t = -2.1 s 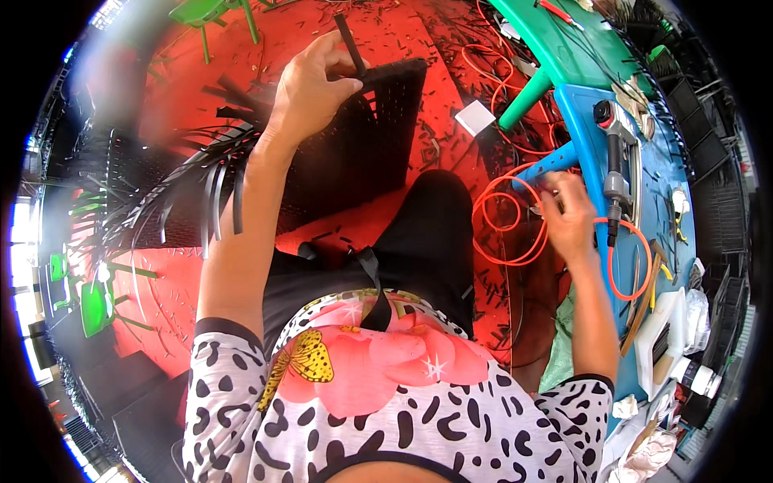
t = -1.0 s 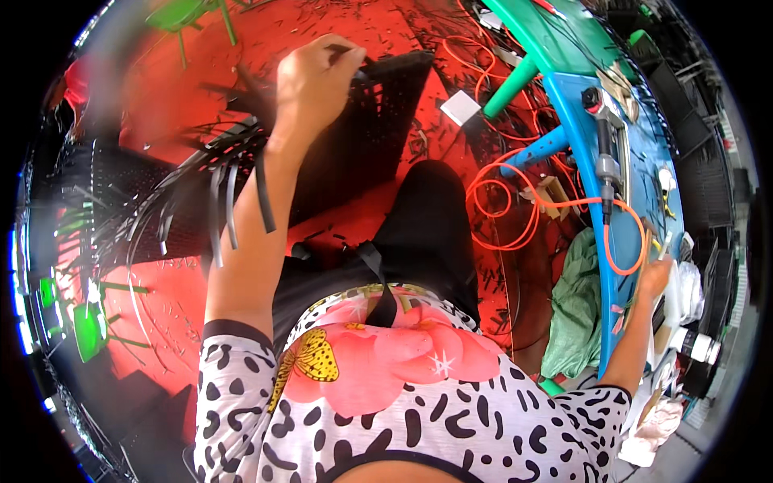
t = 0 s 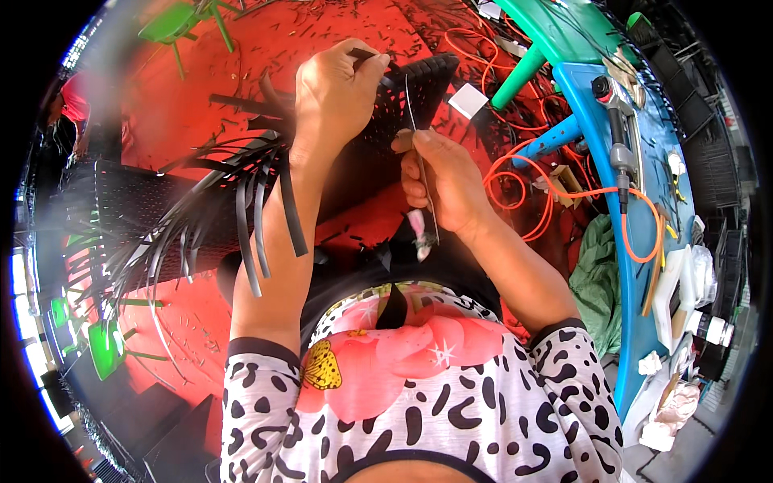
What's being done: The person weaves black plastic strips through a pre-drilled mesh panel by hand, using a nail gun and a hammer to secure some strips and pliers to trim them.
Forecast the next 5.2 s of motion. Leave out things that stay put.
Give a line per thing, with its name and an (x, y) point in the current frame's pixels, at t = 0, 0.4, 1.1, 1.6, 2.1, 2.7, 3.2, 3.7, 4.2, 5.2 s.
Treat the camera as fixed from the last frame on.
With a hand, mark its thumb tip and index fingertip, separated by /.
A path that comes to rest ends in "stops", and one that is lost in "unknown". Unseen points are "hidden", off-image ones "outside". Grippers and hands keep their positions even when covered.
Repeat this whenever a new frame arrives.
black woven mesh panel: (284, 181) (284, 179) (281, 174) (336, 188) (346, 176) (333, 171) (305, 182) (290, 192) (282, 193) (288, 196)
thin metal weaving tool with pink ribbon: (422, 163) (425, 162) (423, 146) (484, 176) (656, 251) (651, 264) stops
yellow-handled pliers: (667, 238) (667, 238) (667, 238) (667, 238) (667, 238) (661, 235) (668, 220) (565, 91) (396, 94) (431, 97)
left hand: (384, 52)/(377, 59) (384, 53)/(378, 60) (380, 63)/(375, 70) (377, 71)/(375, 70) (343, 63)/(345, 61) (311, 61)/(313, 61) (362, 54)/(360, 55) (387, 87)/(364, 58) (391, 77)/(376, 35) (390, 75)/(390, 52)
right hand: (418, 128)/(402, 146) (423, 135)/(404, 149) (423, 125)/(418, 141) (475, 147)/(453, 160) (651, 231)/(651, 232) (660, 232)/(660, 226) (672, 229)/(675, 225) (587, 95)/(572, 79) (419, 72)/(413, 74) (467, 111)/(406, 86)

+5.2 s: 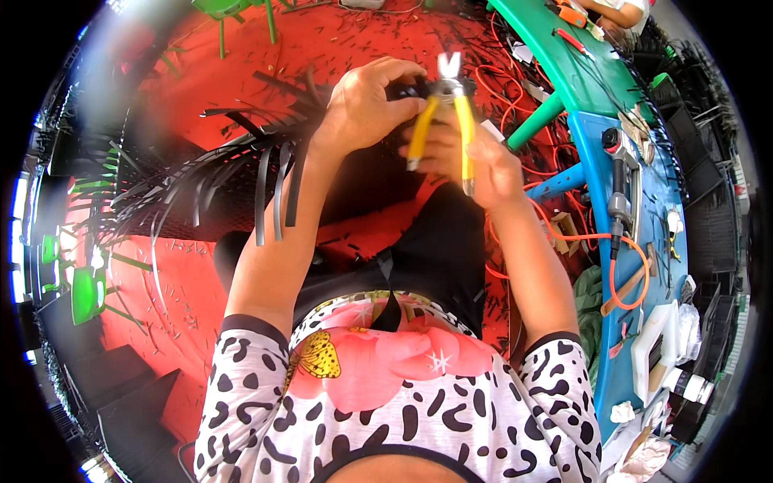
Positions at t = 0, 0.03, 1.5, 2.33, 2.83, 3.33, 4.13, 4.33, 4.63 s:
black woven mesh panel: (302, 184) (302, 184) (252, 193) (274, 191) (288, 171) (318, 148) (334, 134) (307, 158) (282, 176)
yellow-handled pliers: (447, 115) (457, 111) (664, 245) hidden hidden hidden hidden hidden hidden
left hand: (416, 94)/(420, 74) (416, 91)/(419, 73) (435, 98)/(421, 97) (431, 236)/(418, 230) (220, 249)/(220, 253) (291, 319)/(295, 319) (305, 319)/(308, 320) (303, 313)/(307, 315) (293, 302)/(294, 307)
right hand: (477, 136)/(428, 106) (478, 142)/(441, 102) (656, 241)/(668, 242) (447, 70)/(442, 66) (447, 53)/(456, 65) (489, 60)/(488, 64) (510, 59)/(507, 64) (484, 57)/(481, 61) (460, 56)/(454, 66)

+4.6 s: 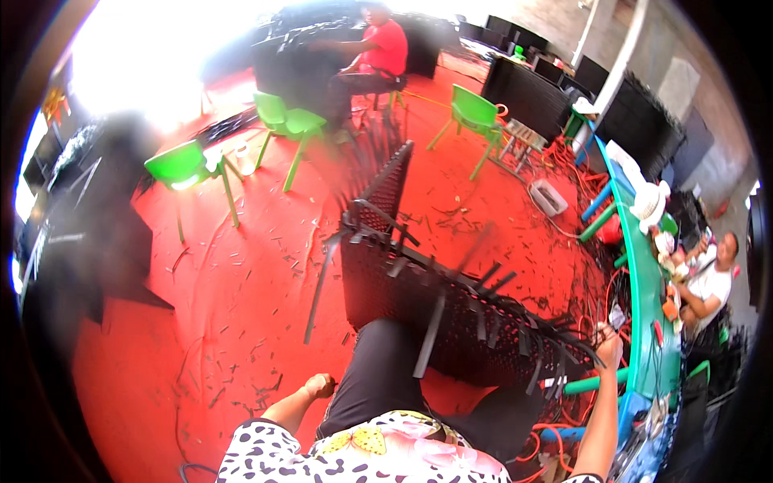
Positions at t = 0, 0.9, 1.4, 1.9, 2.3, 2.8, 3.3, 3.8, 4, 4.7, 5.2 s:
black woven mesh panel: (435, 308) (444, 304) (453, 313) (444, 315) (424, 324) (424, 322) (422, 323) (427, 331) (431, 325) (451, 329) (438, 324)
left hand: (335, 383)/(330, 387) (321, 352)/(318, 344) (325, 259)/(325, 242) (335, 253)/(341, 242) (311, 251)/(315, 247) (314, 250)/(316, 243) (309, 259)/(310, 251) (311, 259)/(313, 252) (311, 266)/(308, 259) (356, 305)/(361, 296) (411, 356)/(415, 350)
right hand: (602, 327)/(594, 330) (592, 330)/(594, 324) (591, 326)/(593, 320) (595, 330)/(596, 325) (580, 342)/(582, 335) (578, 342)/(580, 335) (583, 341)/(582, 332) (583, 347)/(583, 334) (582, 344)/(583, 336) (577, 343)/(580, 334) (577, 340)/(579, 332)

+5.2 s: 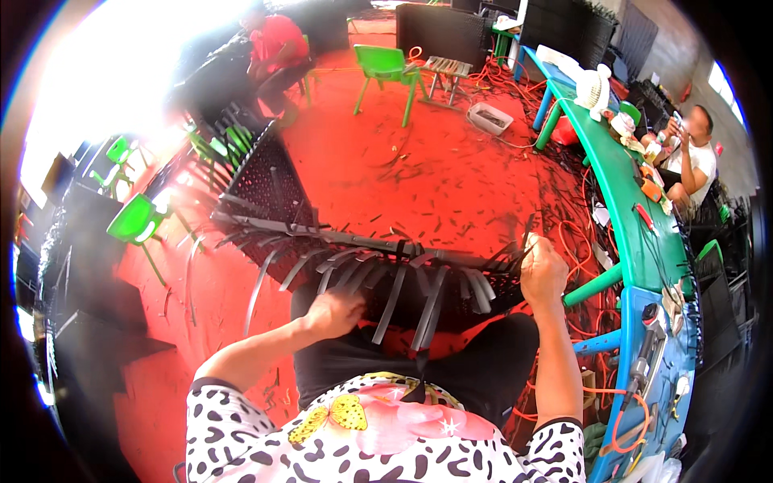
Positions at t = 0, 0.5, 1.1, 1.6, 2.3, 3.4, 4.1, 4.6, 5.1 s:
black woven mesh panel: (362, 268) (357, 271) (403, 275) (412, 277) (407, 282) (405, 284) (367, 271) (380, 274) (408, 279)
left hand: (359, 309)/(361, 302) (419, 342)/(419, 332) (448, 362)/(452, 357) (495, 364)/(502, 357) (510, 269)/(504, 261) (511, 284)/(505, 273) (514, 277)/(519, 274) (512, 275)/(521, 267) (506, 275)/(519, 263)
right hand: (529, 245)/(529, 237) (541, 251)/(538, 239) (551, 241)/(544, 230) (525, 269)/(532, 262) (543, 252)/(542, 253) (504, 230)/(518, 236) (501, 261)/(509, 263) (511, 229)/(505, 212) (520, 238)/(513, 233)

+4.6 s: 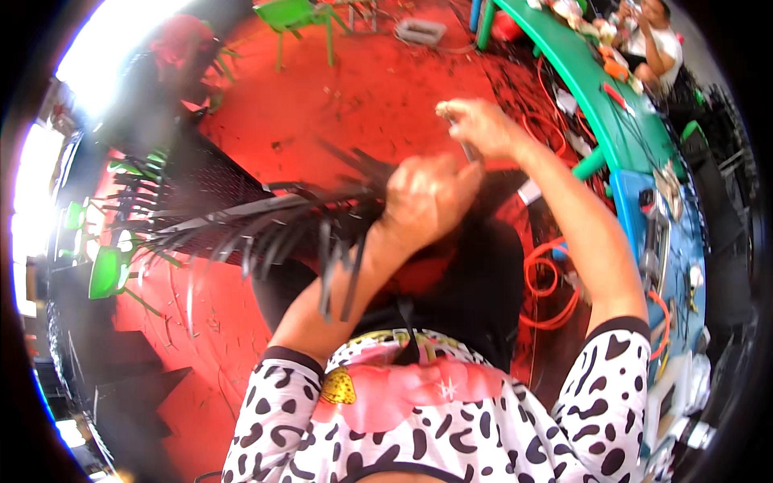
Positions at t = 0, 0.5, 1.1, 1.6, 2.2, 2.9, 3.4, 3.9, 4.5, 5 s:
black woven mesh panel: (320, 229) (348, 225) (351, 226) (334, 226) (321, 223) (315, 219) (313, 232) (353, 236) (368, 227) (405, 221)
left hand: (467, 183)/(473, 172) (459, 186)/(469, 168) (447, 199)/(471, 171) (448, 187)/(464, 158) (470, 187)/(478, 168) (470, 179)/(462, 174) (473, 188)/(466, 176) (466, 187)/(456, 173) (468, 183)/(473, 164) (442, 183)/(450, 166)
right hand: (454, 132)/(442, 115) (466, 138)/(457, 136) (466, 168)/(448, 162) (457, 155)/(440, 150) (491, 181)/(495, 175) (484, 163)/(490, 162) (490, 158)/(491, 157) (458, 147)/(463, 151) (461, 156)/(467, 157) (640, 207)/(666, 210)

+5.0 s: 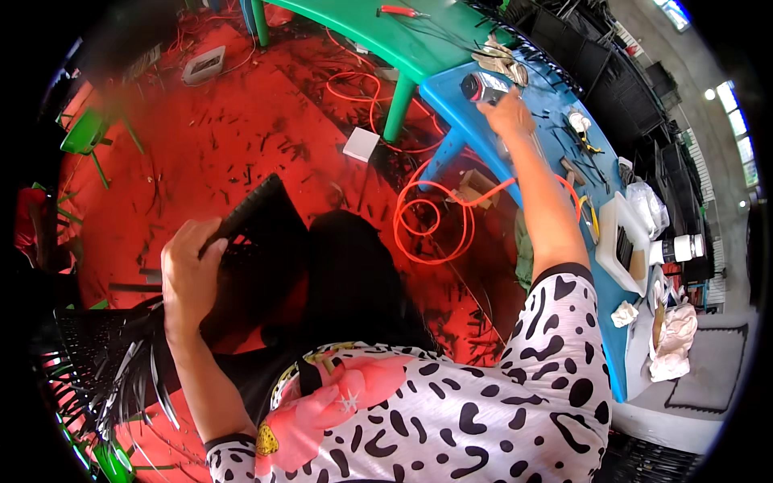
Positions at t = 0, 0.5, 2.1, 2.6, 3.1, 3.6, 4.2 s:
black woven mesh panel: (211, 302) (206, 337) (200, 333) (208, 329) (219, 300) (211, 316) (200, 320)
gray pneumatic nail gun: (501, 115) (509, 118) (313, 219) (498, 135) (502, 131) stops
wooden-handled hammer: (572, 187) (572, 187) (572, 187) (572, 187) (572, 187) (559, 207) (436, 172)
left hand: (218, 245)/(215, 224) (223, 247)/(216, 229) (242, 215)/(235, 200) (222, 231)/(215, 217) (206, 240)/(203, 227) (213, 242)/(199, 222) (205, 217)/(188, 177)
right hand: (467, 96)/(501, 81) (489, 124)/(501, 114) (305, 272)/(327, 261) (478, 131)/(487, 108) (505, 117)/(527, 109) (552, 186)/(565, 173) (450, 146)/(451, 103)

